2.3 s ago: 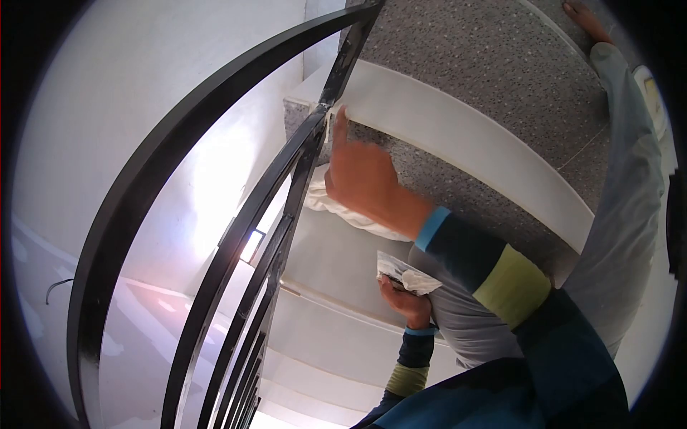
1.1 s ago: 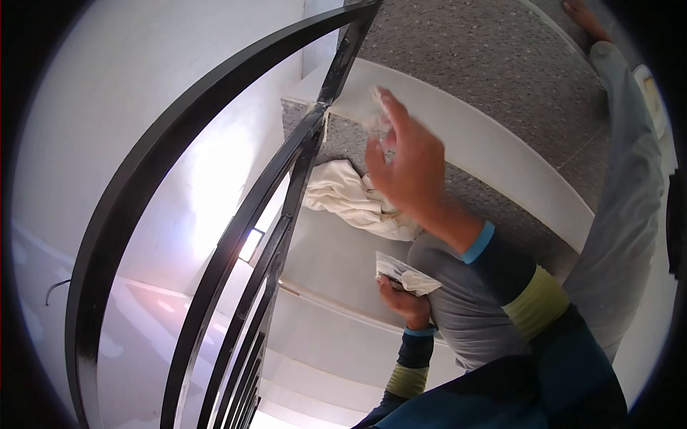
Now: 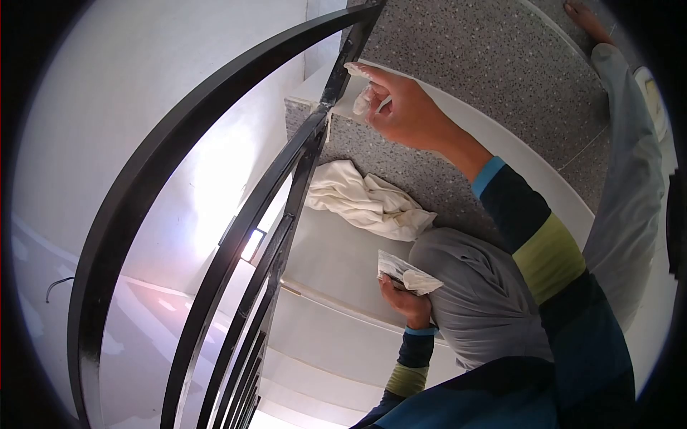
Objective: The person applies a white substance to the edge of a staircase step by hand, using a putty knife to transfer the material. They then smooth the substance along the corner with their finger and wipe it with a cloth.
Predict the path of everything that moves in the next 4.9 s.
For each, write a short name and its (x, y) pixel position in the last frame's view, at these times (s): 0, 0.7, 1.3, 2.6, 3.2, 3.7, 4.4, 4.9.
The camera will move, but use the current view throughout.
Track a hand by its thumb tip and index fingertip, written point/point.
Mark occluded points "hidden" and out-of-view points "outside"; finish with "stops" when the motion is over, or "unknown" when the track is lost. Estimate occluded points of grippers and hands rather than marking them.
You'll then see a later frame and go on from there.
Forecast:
right hand: (370, 110)/(354, 66) (352, 115)/(340, 69) (388, 150)/(380, 102) (419, 190)/(442, 138) (419, 184)/(442, 144) (389, 176)/(403, 129) (376, 171)/(406, 130) (369, 174)/(387, 122)

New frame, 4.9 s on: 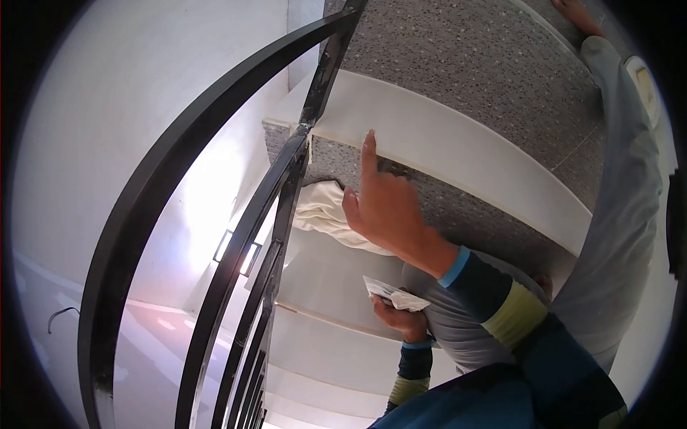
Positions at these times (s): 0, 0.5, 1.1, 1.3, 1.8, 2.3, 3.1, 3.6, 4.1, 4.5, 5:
metal putty knife blade with white filler: (393, 295) (393, 295) (392, 295) (392, 296) (391, 296) (391, 296) (385, 296) (385, 295) (385, 295) (421, 278) (480, 261)
left hand: (369, 300)/(382, 290) (393, 293)/(377, 288) (371, 297)/(386, 289) (371, 299)/(382, 287) (372, 299)/(381, 285) (371, 298)/(380, 286) (370, 296)/(385, 292) (369, 299)/(383, 289) (370, 298)/(382, 284) (395, 263)/(406, 246) (458, 230)/(467, 236)
right hand: (353, 197)/(368, 141) (347, 191)/(378, 141) (336, 208)/(338, 150) (380, 220)/(396, 162) (394, 230)/(418, 172) (379, 205)/(408, 154) (465, 251)/(484, 201) (482, 248)/(508, 204) (472, 235)/(494, 194) (488, 277)/(476, 232) (527, 302)/(509, 263)

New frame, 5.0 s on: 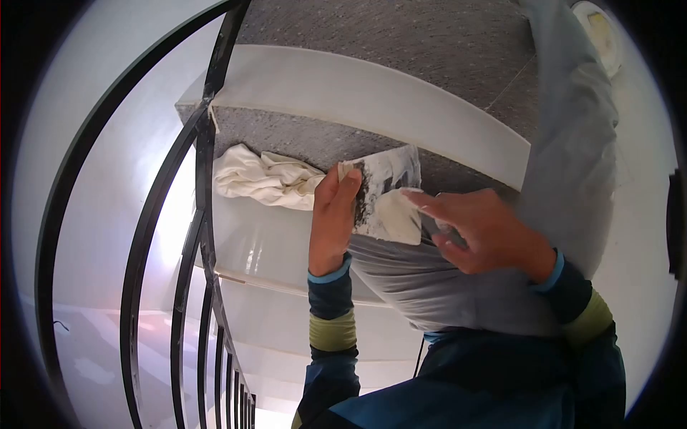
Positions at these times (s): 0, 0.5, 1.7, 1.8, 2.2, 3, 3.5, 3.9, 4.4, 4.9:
metal putty knife blade with white filler: (383, 196) (316, 211) (322, 231) (322, 231) (322, 231) (322, 232) stops
left hand: (352, 166)/(365, 171) (294, 210)/(301, 192) (301, 238)/(294, 223) (300, 238)/(294, 222) (304, 238)/(295, 223) (296, 239)/(294, 221) stops
right hand: (447, 236)/(408, 191) (439, 221)/(432, 167) (410, 185)/(419, 142) (404, 191)/(407, 144) (432, 191)/(450, 146) (419, 179)/(433, 139) (379, 178)/(388, 126) (379, 187)/(398, 136) (361, 175)/(369, 125) (371, 180)/(381, 128)

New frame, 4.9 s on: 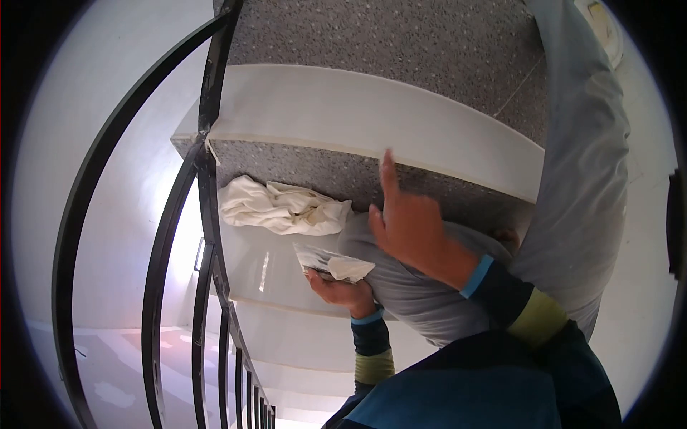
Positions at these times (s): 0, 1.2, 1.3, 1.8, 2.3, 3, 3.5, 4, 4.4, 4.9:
metal putty knife blade with white filler: (333, 264) (322, 259) (324, 244) (325, 237) (325, 233) (296, 242) (325, 262) stops
left hand: (310, 273)/(306, 254) (299, 262)/(309, 254) (297, 245)/(309, 236) (290, 221)/(306, 205) (294, 217)/(308, 207) (279, 242)/(291, 223) (307, 269)/(306, 257) (302, 269)/(305, 254) (305, 269)/(304, 255) (300, 269)/(310, 258)
right hand: (381, 209)/(388, 153) (339, 223)/(309, 164) (356, 225)/(318, 169) (388, 241)/(336, 215) (387, 268)/(344, 254) (378, 239)/(357, 189) (364, 207)/(357, 150) (362, 206)/(357, 151) (370, 207)/(385, 150) (333, 204)/(334, 149)

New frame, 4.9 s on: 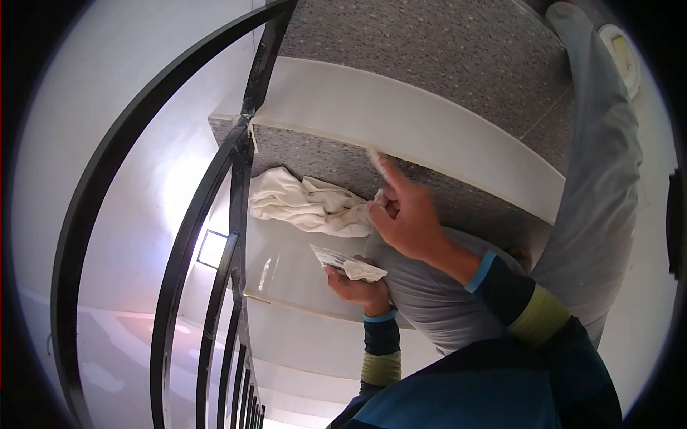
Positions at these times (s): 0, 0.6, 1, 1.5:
metal putty knife blade with white filler: (347, 264) (338, 242) stops
left hand: (326, 268)/(336, 259) (304, 234)/(320, 214) unknown
right hand: (378, 206)/(384, 151) (406, 260)/(362, 241) (401, 260)/(361, 244) (408, 303)/(357, 282)

